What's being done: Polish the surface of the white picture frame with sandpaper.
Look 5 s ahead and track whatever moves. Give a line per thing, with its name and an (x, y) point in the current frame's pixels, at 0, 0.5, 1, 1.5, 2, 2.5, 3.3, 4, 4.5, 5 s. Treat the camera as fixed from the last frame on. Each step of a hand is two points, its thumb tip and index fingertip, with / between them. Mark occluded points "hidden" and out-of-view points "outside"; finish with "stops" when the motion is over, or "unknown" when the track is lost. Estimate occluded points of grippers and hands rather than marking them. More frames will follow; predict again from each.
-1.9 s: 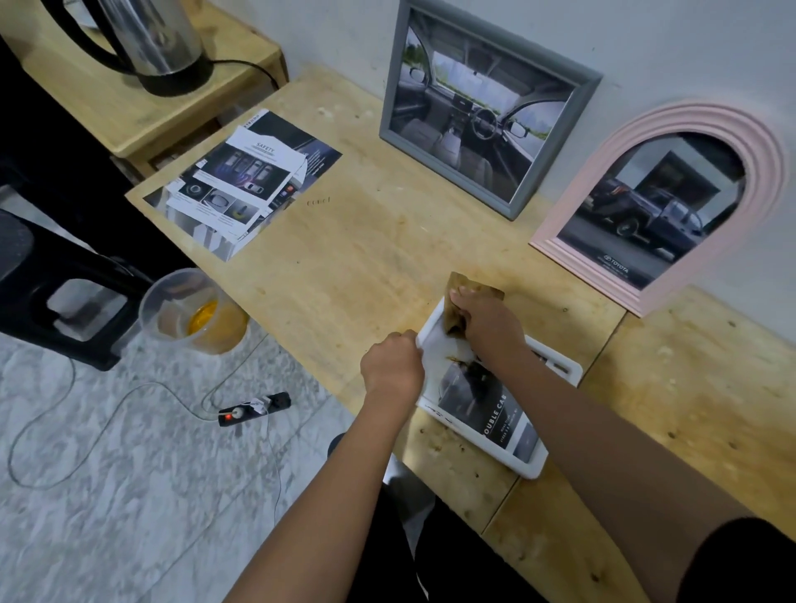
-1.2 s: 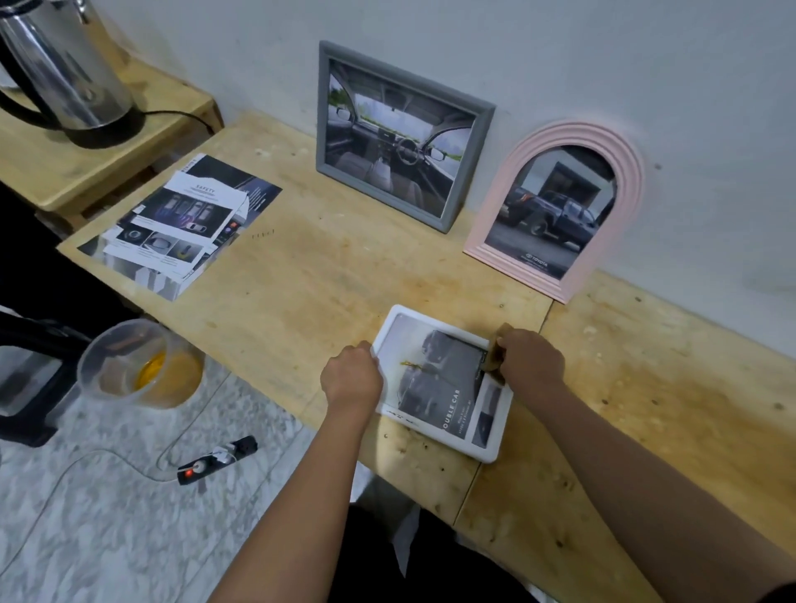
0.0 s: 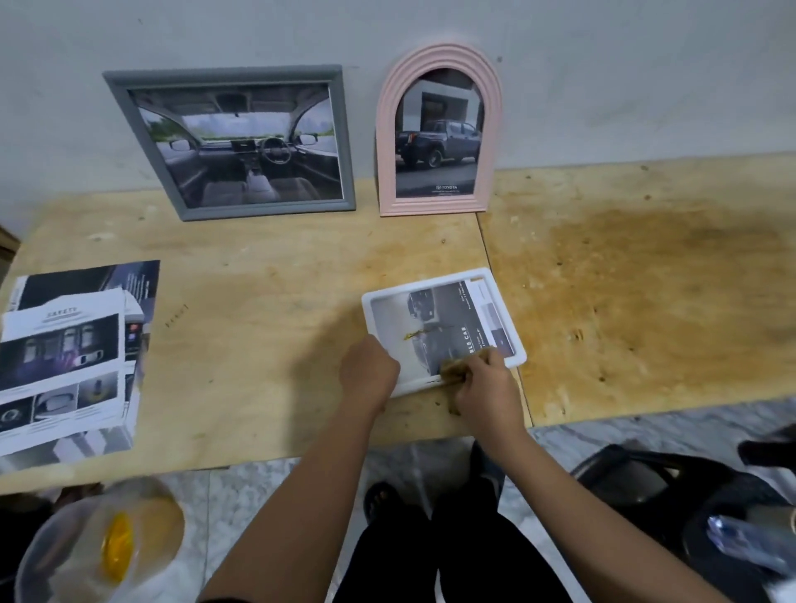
brown sandpaper: (459, 367) (397, 388) (434, 385) (464, 321) (408, 318) (398, 323) (468, 321) (407, 287) (388, 280) (359, 318)
left hand: (381, 357)/(378, 356) (381, 357)/(380, 363) (380, 353)/(378, 359) (381, 346)/(373, 351) (381, 348)/(372, 354) (384, 345)/(376, 350) (380, 349)/(372, 353) (378, 348)/(367, 350) (381, 347)/(369, 359) (377, 380)/(380, 400)
right hand: (474, 379)/(455, 368) (408, 402)/(399, 393) (451, 382)/(434, 370) (478, 324)/(466, 313) (408, 320)/(406, 316) (414, 354)/(408, 360) (481, 323)/(458, 316) (418, 297)/(399, 281) (384, 263)/(373, 273) (359, 311)/(359, 321)

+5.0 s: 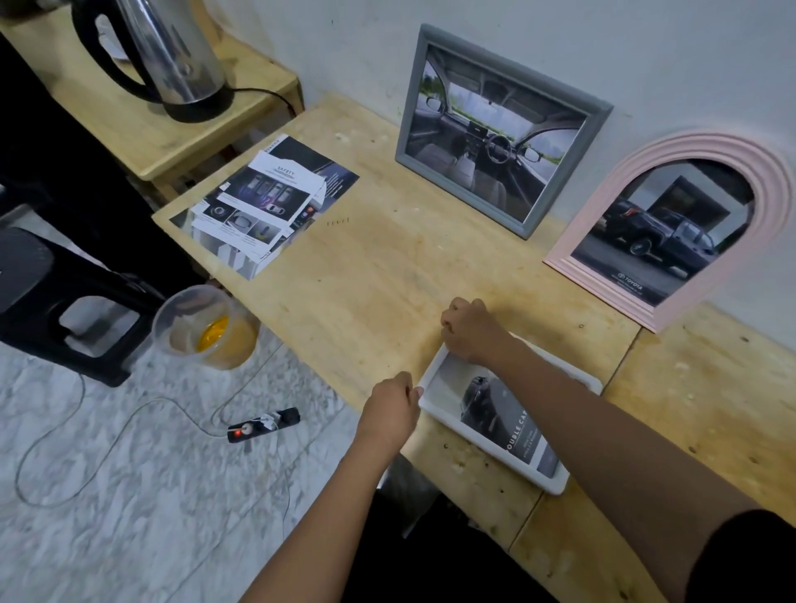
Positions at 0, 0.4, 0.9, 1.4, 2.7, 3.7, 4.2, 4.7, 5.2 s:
white picture frame: (509, 404) (510, 402) (506, 400) (507, 400) (506, 398) (507, 398) (508, 399) (504, 397) (530, 375)
brown sandpaper: (448, 326) (444, 377) (502, 357) (468, 371) (466, 368) (527, 383) (557, 395) (646, 444) (653, 462)
left hand: (417, 383)/(405, 399) (417, 385)/(408, 401) (432, 389)/(416, 390) (431, 389)/(415, 392) (434, 392)/(408, 392) (432, 390)/(407, 392) (426, 386)/(412, 395) (428, 384)/(418, 406) (464, 343)/(468, 341)
right hand: (451, 321)/(446, 329) (433, 370)/(426, 381) (513, 383)/(514, 376) (488, 402)/(456, 393) (482, 396)/(458, 367) (533, 406)/(524, 378) (576, 397)/(560, 374) (630, 463)/(640, 425) (578, 439)/(590, 398)

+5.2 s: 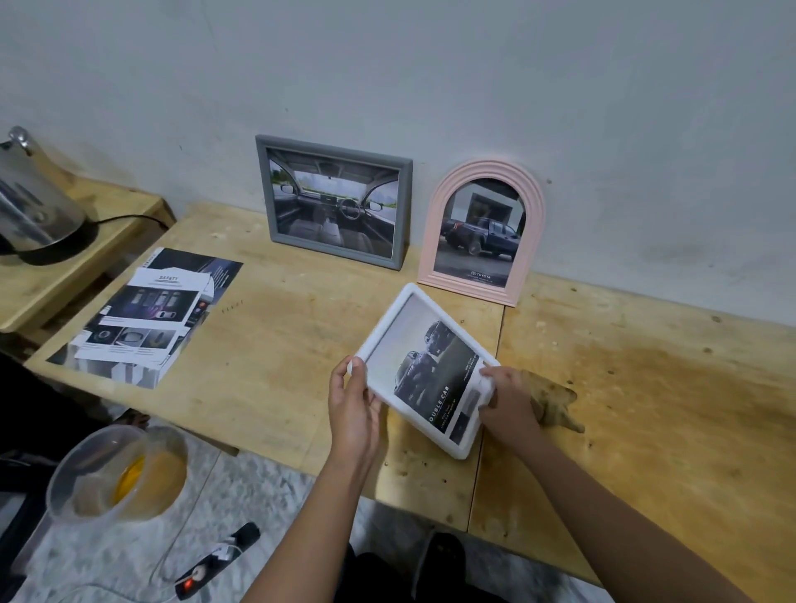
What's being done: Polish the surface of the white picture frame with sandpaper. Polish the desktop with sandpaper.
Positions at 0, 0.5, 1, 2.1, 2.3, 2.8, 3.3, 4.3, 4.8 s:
white picture frame: (427, 369) (439, 270) (424, 267) (555, 296) (608, 297) (637, 272) (624, 295) stops
brown sandpaper: (545, 400) (545, 400) (545, 400) (545, 400) (545, 400) (545, 400) (545, 400) (592, 432) (529, 480)
left hand: (361, 361)/(363, 358) (323, 233)/(353, 238) (329, 178)/(340, 205) (496, 186)/(518, 203) (565, 190)/(586, 208) (602, 196)/(605, 208) (583, 268)/(585, 278) (350, 402)/(350, 382) (345, 407)/(348, 385)
right hand: (486, 408)/(483, 372) (493, 317)/(508, 297) (484, 326)/(463, 276) (615, 319)/(574, 298) (670, 311)/(627, 318) (701, 283)/(664, 269) (670, 325)/(643, 322) (576, 441)/(574, 416) (508, 495)/(510, 465)

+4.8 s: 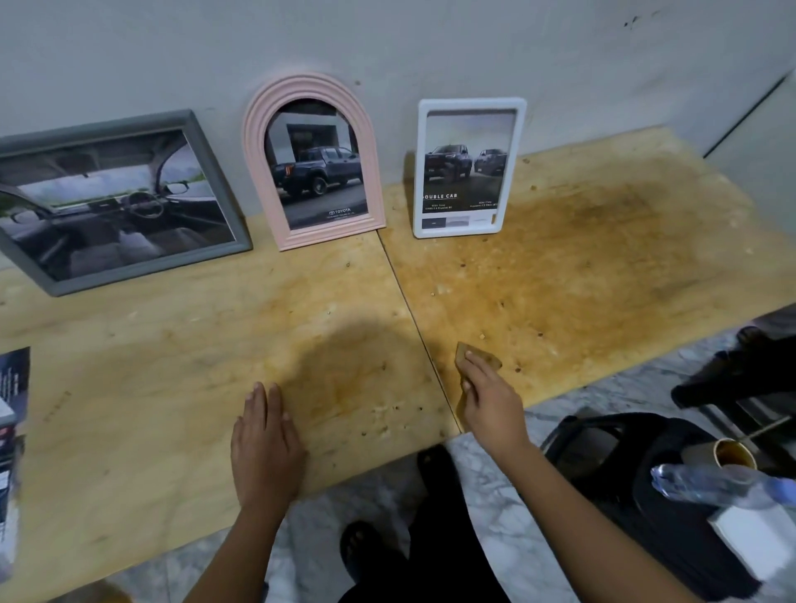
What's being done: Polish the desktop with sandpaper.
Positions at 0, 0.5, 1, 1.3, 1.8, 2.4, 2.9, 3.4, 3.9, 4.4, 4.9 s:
brown sandpaper: (475, 362) (425, 350) (343, 409) (419, 320) (337, 370) (316, 334) (254, 277) (225, 273) (242, 310) (339, 407) (342, 342)
left hand: (283, 417)/(270, 395) (284, 416)/(273, 393) (282, 416)/(273, 391) (279, 416)/(271, 390) (277, 420)/(270, 394) (276, 334)/(292, 336) (184, 239)/(194, 256) (231, 300)/(196, 231) (176, 317)/(198, 295) (296, 416)/(297, 393) (291, 355)/(281, 331)
right hand: (468, 385)/(456, 361) (430, 353)/(429, 334) (356, 411)/(340, 404) (430, 309)/(419, 305) (329, 375)/(330, 370) (314, 285)/(308, 307) (270, 240)/(279, 239) (173, 235)/(230, 213) (255, 254)/(255, 241) (375, 389)/(377, 369) (379, 306)/(380, 286)

